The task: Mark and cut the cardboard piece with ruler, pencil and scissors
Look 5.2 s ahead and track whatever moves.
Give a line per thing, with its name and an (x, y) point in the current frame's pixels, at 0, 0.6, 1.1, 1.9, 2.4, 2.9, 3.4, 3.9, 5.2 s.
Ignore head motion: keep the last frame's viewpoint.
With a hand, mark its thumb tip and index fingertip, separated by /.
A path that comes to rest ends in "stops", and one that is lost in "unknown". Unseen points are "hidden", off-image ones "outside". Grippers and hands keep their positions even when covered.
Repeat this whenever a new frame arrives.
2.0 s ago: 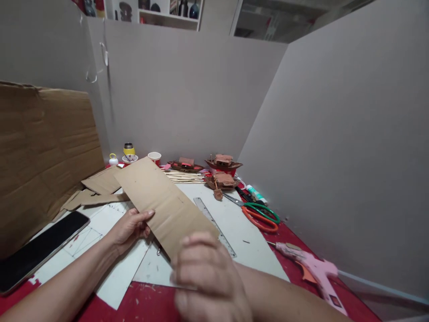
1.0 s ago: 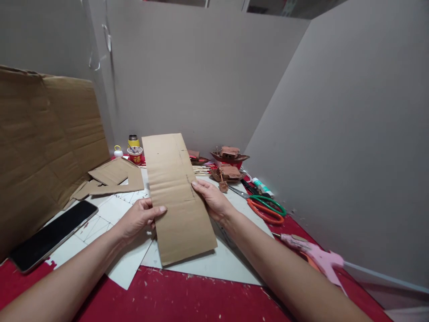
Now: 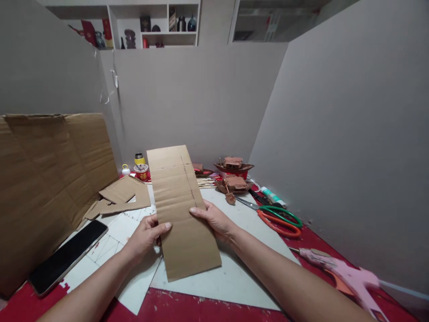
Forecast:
long rectangular cardboard piece: (180, 208) (179, 206) (159, 202) (172, 203) (181, 212) (199, 229) (201, 233) (201, 234) (202, 237)
clear plastic ruler: (235, 239) (235, 239) (235, 239) (229, 221) (226, 211) (222, 206) stops
left hand: (175, 224)/(175, 226) (176, 225)/(174, 226) (152, 206)/(147, 207) (164, 217)/(167, 212) (174, 226)/(178, 220) (190, 245)/(197, 241) (192, 250)/(200, 245) stops
right hand: (191, 212)/(185, 204) (191, 212)/(185, 203) (200, 201)/(201, 204) (212, 211)/(212, 205) (217, 175)/(221, 179) (211, 179)/(217, 186) (212, 179)/(217, 186) (211, 181)/(218, 186) (210, 184)/(216, 188)

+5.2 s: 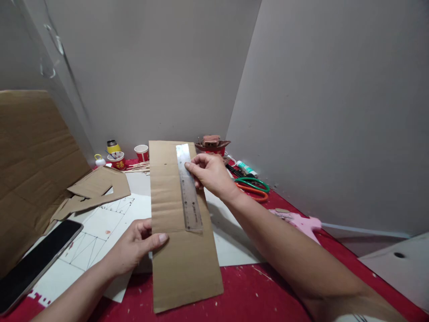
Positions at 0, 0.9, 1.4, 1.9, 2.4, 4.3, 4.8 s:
long rectangular cardboard piece: (178, 219) (179, 221) (142, 201) (149, 209) (156, 216) stops
clear plastic ruler: (189, 188) (189, 188) (184, 225) (189, 218) stops
brown model boat with pointed hull: (212, 143) (212, 143) (212, 143) (212, 143) (212, 143) (213, 138) (182, 152)
left hand: (170, 236)/(179, 227) (170, 235)/(178, 228) (137, 203)/(135, 203) unknown
right hand: (185, 165)/(191, 169) (184, 166)/(189, 170) (165, 196)/(172, 199) (170, 199)/(171, 199) (175, 199)/(176, 196) (219, 136)/(220, 138) (195, 149)/(195, 149)

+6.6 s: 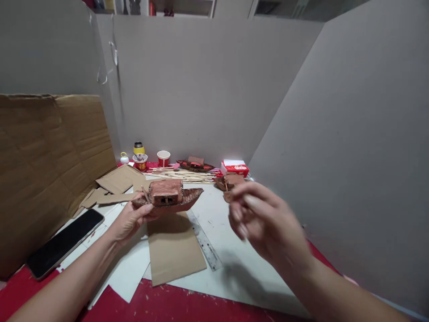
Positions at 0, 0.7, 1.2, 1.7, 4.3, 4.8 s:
brown model boat with pointed hull: (168, 198) (164, 194) (162, 194) (162, 196) hidden (109, 190)
brown model boat with paddle: (231, 182) (231, 182) (231, 182) (231, 182) (184, 177) (190, 174)
left hand: (154, 205)/(154, 195) (149, 197)/(152, 198) (148, 195)/(152, 194) (150, 201)/(152, 194) unknown

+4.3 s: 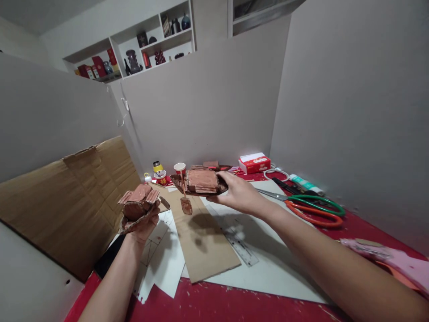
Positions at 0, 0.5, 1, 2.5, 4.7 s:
brown model boat with pointed hull: hidden (142, 205) (140, 209) (150, 206) (159, 208)
brown model boat with paddle: (200, 182) (205, 178) (205, 177) (225, 167) (259, 176)
right hand: (209, 197)/(212, 182) (212, 193)/(215, 176) (215, 190)/(218, 174) (234, 178)/(237, 166) (269, 174)/(269, 171)

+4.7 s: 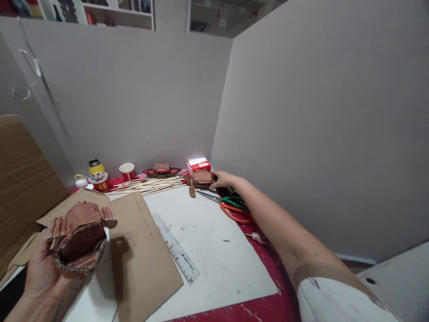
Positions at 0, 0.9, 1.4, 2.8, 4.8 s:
brown model boat with pointed hull: (82, 236) (123, 218) (134, 214) (202, 162) (203, 167)
left hand: (63, 229)/(67, 218) (92, 233)/(89, 226) (101, 239)/(100, 225) (119, 236)/(113, 223) unknown
right hand: (208, 179)/(208, 176) (140, 237)/(149, 191) (149, 230)/(150, 192) (213, 160)/(215, 157) unknown

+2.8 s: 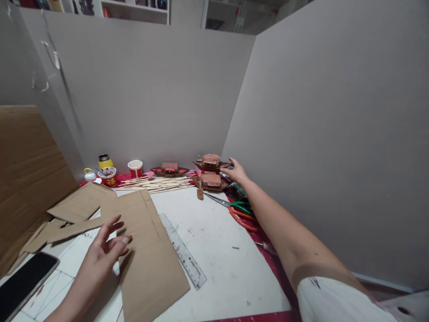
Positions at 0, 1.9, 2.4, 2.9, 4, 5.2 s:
long rectangular cardboard piece: (143, 246) (143, 246) (143, 246) (147, 257) (152, 245) (152, 232)

